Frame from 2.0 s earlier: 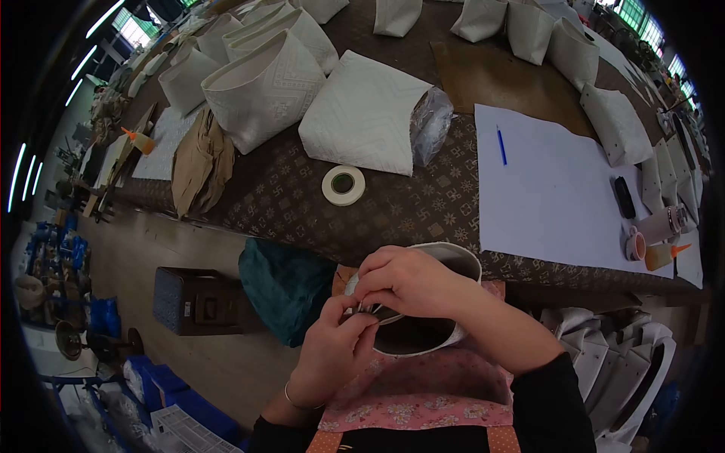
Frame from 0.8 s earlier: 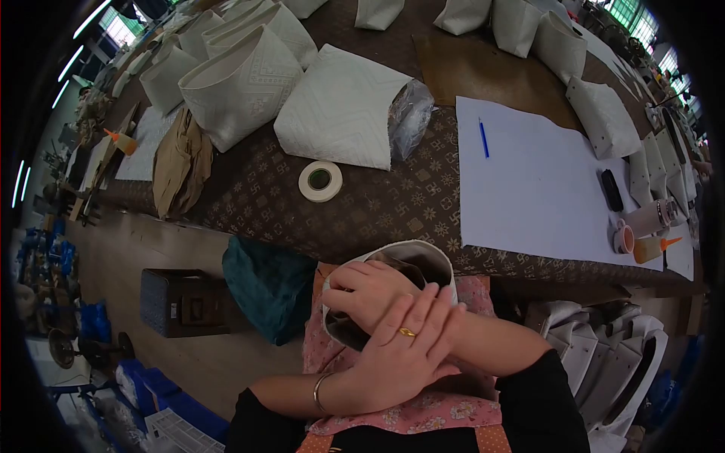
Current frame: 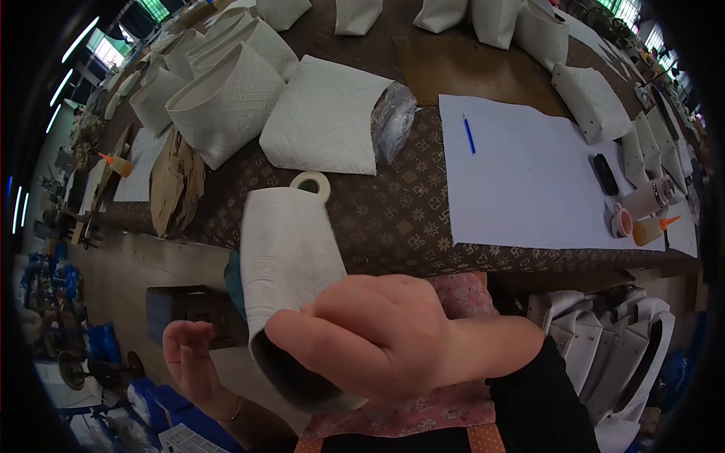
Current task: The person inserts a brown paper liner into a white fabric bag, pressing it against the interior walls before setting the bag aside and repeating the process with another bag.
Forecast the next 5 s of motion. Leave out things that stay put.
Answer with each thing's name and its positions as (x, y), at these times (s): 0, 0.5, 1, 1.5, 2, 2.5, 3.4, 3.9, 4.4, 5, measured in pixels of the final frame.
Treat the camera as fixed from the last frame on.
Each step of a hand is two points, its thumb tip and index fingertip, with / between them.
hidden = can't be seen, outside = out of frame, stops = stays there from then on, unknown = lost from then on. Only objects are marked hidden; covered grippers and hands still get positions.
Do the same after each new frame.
white embossed bag with brown liner: (297, 283) (366, 296) (386, 297) (383, 295) (393, 286) (390, 283) (359, 294) (362, 292) (370, 289) (373, 293)
left hand: (184, 347)/(188, 320) (319, 321)/(310, 290) (357, 318)/(365, 293) (360, 326)/(349, 321) (369, 308)/(351, 298) (340, 300)/(345, 280) (346, 309)/(350, 295) (335, 297)/(325, 292) (324, 290)/(316, 294) (324, 292)/(314, 295)
right hand: (307, 342)/(278, 319) (446, 292)/(437, 286) (364, 298)/(349, 276) (394, 279)/(380, 280) (385, 314)/(367, 301) (373, 315)/(348, 280) (381, 297)/(351, 282) (350, 285)/(343, 275) (340, 278)/(338, 271) (338, 283)/(334, 261)

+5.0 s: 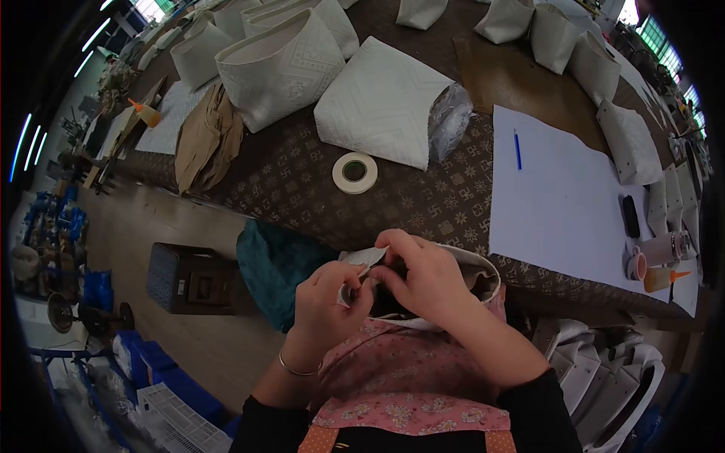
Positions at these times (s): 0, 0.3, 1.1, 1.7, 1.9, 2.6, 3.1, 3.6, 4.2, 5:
left hand: (364, 280)/(355, 281) (366, 274)/(354, 277) (347, 256)/(346, 247) (433, 299)/(444, 290) (446, 298)/(456, 290) (430, 259)/(428, 250) (421, 256)/(415, 247) (419, 250)/(413, 248) (418, 249)/(413, 249) (416, 244)/(413, 244)
right hand: (380, 273)/(381, 249) (383, 269)/(379, 255) (466, 297)/(472, 244) (489, 296)/(490, 280) (490, 298)/(490, 280) (499, 289)/(503, 280) (499, 281)/(502, 273) (496, 281)/(500, 274) (491, 286)/(499, 273) (488, 271)/(488, 267)

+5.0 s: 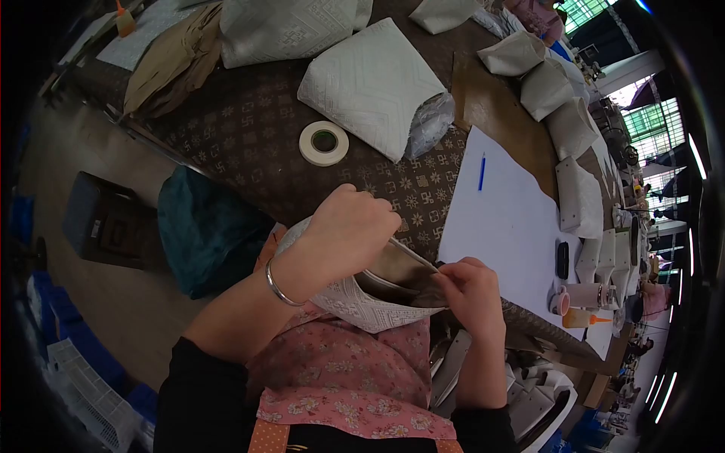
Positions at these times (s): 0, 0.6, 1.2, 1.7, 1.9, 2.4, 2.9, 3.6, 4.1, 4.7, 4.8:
left hand: (379, 236)/(375, 235) (380, 234)/(376, 234) (330, 218)/(350, 193) (322, 232)/(354, 212) (333, 236)/(354, 217) (342, 229)/(350, 221) (341, 223)/(350, 214) (337, 222)/(352, 207) (305, 158)/(309, 145) (301, 164)/(305, 161) (301, 166)/(304, 162)
right hand: (441, 278)/(441, 274) (419, 266)/(417, 258) (403, 245)/(404, 239) (383, 242)/(385, 238) (381, 242)/(384, 236) (371, 235)/(370, 228) (355, 236)/(355, 224) (420, 269)/(416, 266) (482, 240)/(478, 247) stops

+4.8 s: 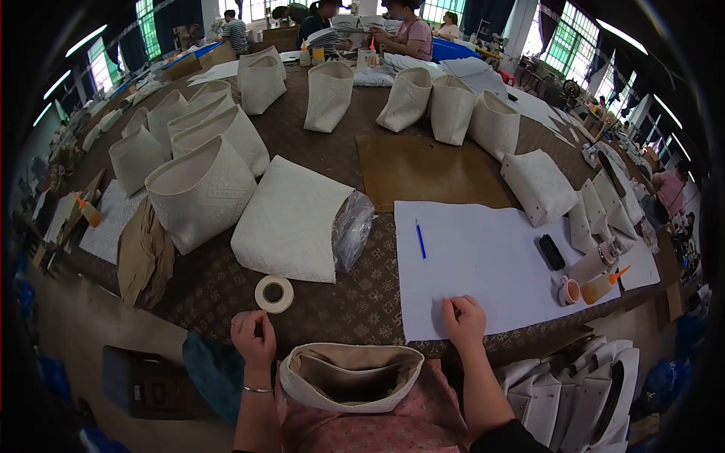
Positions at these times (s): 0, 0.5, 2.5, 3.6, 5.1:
white embossed bag with brown liner: (350, 377) (350, 377) (350, 377) (350, 377) (333, 387)
left hand: (263, 318)/(263, 316) (264, 320)/(263, 317) (265, 321)/(263, 318) (265, 323)/(263, 319) (247, 381)/(259, 379)
right hand: (446, 302)/(449, 308) (446, 301)/(449, 307) (446, 301)/(450, 305) (446, 300)/(450, 306) (381, 396)/(380, 371)

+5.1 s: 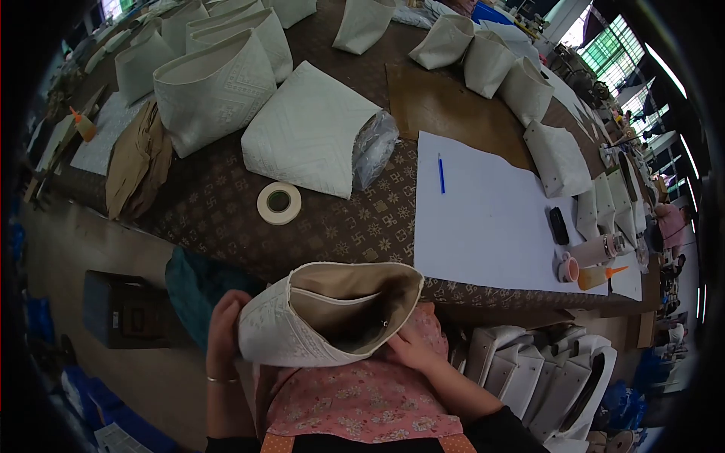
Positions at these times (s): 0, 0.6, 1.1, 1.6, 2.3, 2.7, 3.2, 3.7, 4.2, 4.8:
white embossed bag with brown liner: (331, 317) (357, 308) (374, 310) (377, 309) (375, 310) (380, 312) (378, 313) (380, 312) (386, 313) (387, 315)
left hand: (235, 303)/(247, 302) (380, 379)/(397, 355) (366, 376)/(379, 358) (365, 307)/(375, 291) (378, 312)/(382, 305) (383, 317)/(384, 314) (377, 316)/(378, 316) (366, 311)/(371, 298) (361, 308)/(365, 303) (376, 320)/(380, 315)
right hand: (378, 333)/(378, 307) (456, 287)/(409, 285) (414, 341)/(418, 307) (418, 319)/(427, 302) (399, 303)/(390, 302) (399, 309)/(389, 307) (390, 308)/(387, 297) (415, 313)/(413, 295) (414, 311)/(413, 299) (417, 314)/(415, 305)

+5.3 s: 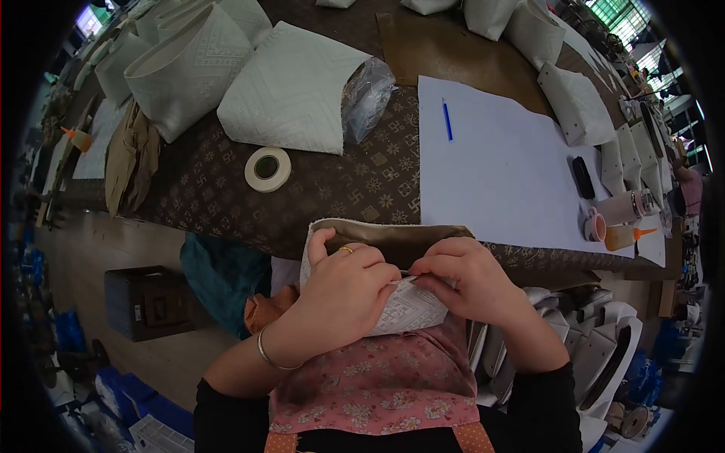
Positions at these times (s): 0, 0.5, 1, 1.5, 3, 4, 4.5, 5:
left hand: (388, 289)/(393, 283) (347, 289)/(345, 285) (419, 248)/(421, 237) (433, 245)/(434, 239) (437, 289)/(439, 273) (420, 258)/(415, 252) (419, 246)/(408, 242) (370, 239)/(368, 228)
right hand: (422, 283)/(417, 273) (435, 287)/(435, 270) (464, 251)/(468, 227) (464, 245)/(464, 235) (459, 225)/(451, 210) (467, 258)/(481, 257) (463, 249)/(469, 244) (456, 242)/(460, 235)

